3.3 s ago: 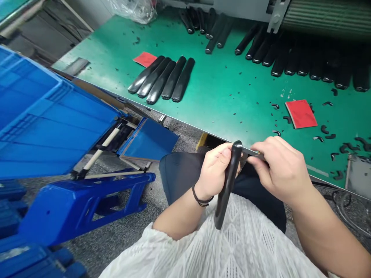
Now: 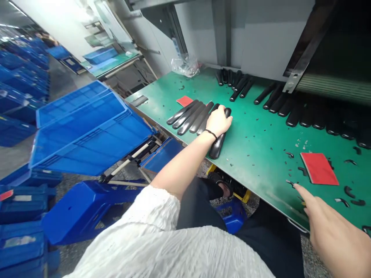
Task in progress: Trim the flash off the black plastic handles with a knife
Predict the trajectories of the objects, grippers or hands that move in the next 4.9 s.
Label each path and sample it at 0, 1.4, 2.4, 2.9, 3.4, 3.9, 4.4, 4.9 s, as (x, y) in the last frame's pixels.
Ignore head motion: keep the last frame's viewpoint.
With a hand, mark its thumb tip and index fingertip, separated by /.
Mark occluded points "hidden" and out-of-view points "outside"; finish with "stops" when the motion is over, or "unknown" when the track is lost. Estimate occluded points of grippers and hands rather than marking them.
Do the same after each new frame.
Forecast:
black plastic handle: (221, 134) (215, 119) stops
black plastic handle: hidden (272, 218) (235, 188) (234, 193) (242, 202) (252, 224) (250, 213) (248, 203)
yellow-handled trimming knife: hidden (347, 224) (265, 253) (264, 253) (310, 206) (322, 199) (307, 209) (282, 221)
left hand: (229, 117)/(225, 112) (286, 198)/(311, 195) (222, 162)/(236, 158) (228, 164)/(241, 164) (244, 182)/(254, 176) (259, 203)/(271, 200) unknown

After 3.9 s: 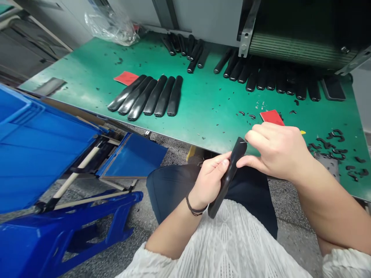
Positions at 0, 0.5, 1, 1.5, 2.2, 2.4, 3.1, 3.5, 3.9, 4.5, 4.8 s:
black plastic handle: (227, 178) (224, 170) (222, 163) (217, 156) (201, 150) (195, 150) (210, 179) (210, 180) (215, 183) (215, 179) (216, 176)
yellow-handled trimming knife: (274, 137) (265, 149) (250, 167) (247, 175) (242, 183) (235, 170) (237, 173) (241, 173) (244, 174) (248, 170) (252, 170)
right hand: (236, 161)/(253, 146) (231, 159)/(249, 157) (217, 183)/(234, 175) (216, 190)/(232, 184) (216, 193)/(226, 189) (225, 178)/(225, 166) (231, 182)/(228, 173) (236, 181)/(229, 170) (215, 199)/(233, 189) (217, 195)/(237, 186) (219, 191)/(233, 178)

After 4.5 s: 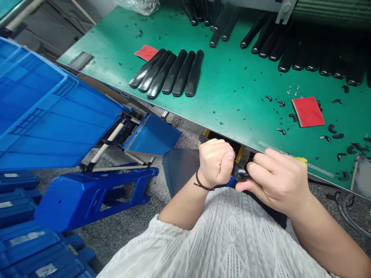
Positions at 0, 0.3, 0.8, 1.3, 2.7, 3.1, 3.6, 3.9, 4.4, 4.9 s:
black plastic handle: (234, 168) (235, 165) (239, 170) (251, 174) (238, 163) (225, 151) (212, 143) (210, 144) (208, 143) (228, 114)
yellow-handled trimming knife: (275, 164) (281, 165) (287, 155) (291, 155) (269, 170) (260, 176) (263, 179) (264, 180) (263, 168) (267, 171)
left hand: (233, 153)/(230, 166) (232, 149)/(234, 166) (239, 154)/(247, 160) (248, 164)/(248, 173) (233, 131)/(240, 150) (215, 114)/(231, 133) (191, 110)/(209, 123) (186, 113)/(204, 123) (186, 118)/(199, 122) (236, 111)/(231, 94)
right hand: (235, 186)/(258, 180) (238, 182)/(254, 171) (273, 154)/(267, 150) (251, 163)/(271, 162) (234, 182)/(249, 175) (226, 190)/(244, 185) (226, 186)/(245, 186) (229, 185)/(245, 189) (252, 169)/(248, 161) (254, 170)/(250, 171)

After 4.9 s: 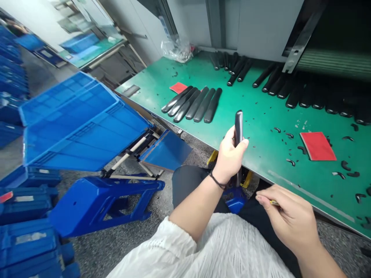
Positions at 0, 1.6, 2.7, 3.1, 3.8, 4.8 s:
black plastic handle: (239, 145) (251, 75) stops
black plastic handle: hidden (335, 190) (234, 172) (237, 173) (237, 161) (239, 177)
yellow-handled trimming knife: (275, 203) hidden (286, 214) (275, 224) (265, 195) (284, 191)
left hand: (246, 141)/(243, 127) outside (217, 144)/(226, 139) (221, 143)/(234, 139) (229, 160)/(241, 141) (240, 148)/(253, 149)

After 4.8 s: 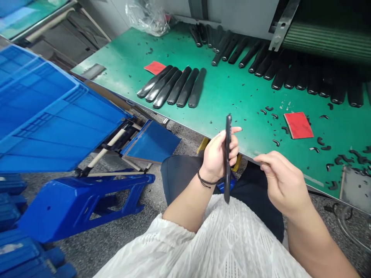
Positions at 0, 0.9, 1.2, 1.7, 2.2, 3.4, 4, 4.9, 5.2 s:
black plastic handle: (228, 158) (246, 174) (241, 166) (238, 165) (232, 157) (218, 151) (222, 172) (228, 176) (231, 171)
yellow-handled trimming knife: (269, 166) (289, 155) (272, 165) (270, 171) (261, 177) (246, 187) (254, 182) (266, 175) (271, 175)
left hand: (227, 129)/(241, 129) (253, 144)/(261, 144) (249, 137)/(255, 139) (241, 133)/(252, 136) (230, 125)/(240, 128) (197, 126)/(207, 126) (221, 160)/(221, 171) (230, 162)/(227, 174) (229, 158)/(231, 173)
right hand: (264, 164)/(255, 160) (246, 165)/(267, 160) (235, 180)/(254, 173) (232, 183)/(248, 176) (228, 190)/(245, 187) (231, 188)/(233, 183) (262, 170)/(248, 152) (230, 198)/(248, 189) (234, 187)/(244, 181)

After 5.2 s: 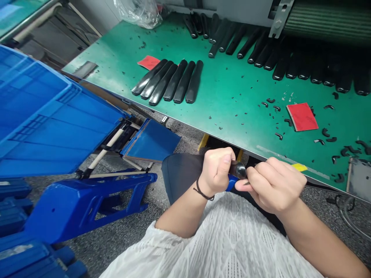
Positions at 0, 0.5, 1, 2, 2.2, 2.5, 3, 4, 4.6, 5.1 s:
black plastic handle: (232, 168) (240, 176) (240, 176) (239, 170) (238, 167) (236, 163) (229, 152) (213, 144) (214, 143) (221, 106)
yellow-handled trimming knife: (276, 171) (280, 162) (285, 163) (269, 169) (269, 171) (267, 174) (261, 177) (262, 178) (252, 170) (278, 162)
left hand: (230, 154)/(233, 170) (237, 165)/(238, 177) (241, 162)/(242, 176) (237, 140)/(243, 157) (235, 138)/(241, 154) (232, 135)/(239, 151) (221, 119)/(232, 136) (190, 116)/(205, 126) (194, 112)/(211, 122) (227, 92)/(219, 78)
right hand: (237, 184)/(248, 178) (254, 181)/(257, 164) (248, 165)/(269, 168) (234, 183)/(251, 176) (235, 179)/(250, 176) (234, 179)/(249, 177) (229, 187)/(243, 185) (235, 181)/(243, 180) (243, 175)/(240, 160) (264, 166)/(264, 158)

